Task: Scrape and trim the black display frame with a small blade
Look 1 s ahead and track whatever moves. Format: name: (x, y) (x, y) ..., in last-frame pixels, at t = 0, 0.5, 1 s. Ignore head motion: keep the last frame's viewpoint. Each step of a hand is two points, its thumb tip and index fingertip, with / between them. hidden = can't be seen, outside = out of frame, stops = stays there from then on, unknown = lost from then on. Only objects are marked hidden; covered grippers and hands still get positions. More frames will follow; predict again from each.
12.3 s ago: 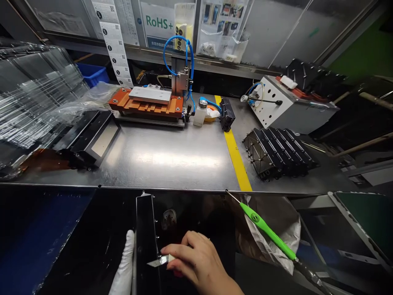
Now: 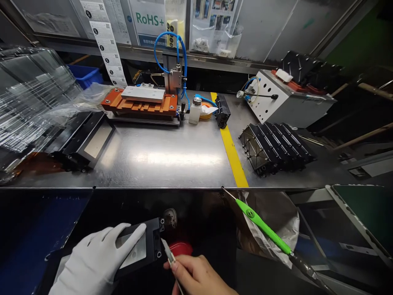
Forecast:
small utility knife: (172, 261) (165, 266) (180, 241)
left hand: (113, 251)/(141, 224) (111, 246)/(142, 225) (105, 254)/(143, 226)
right hand: (167, 258)/(161, 275) (161, 256)/(148, 282) (182, 244)/(174, 229)

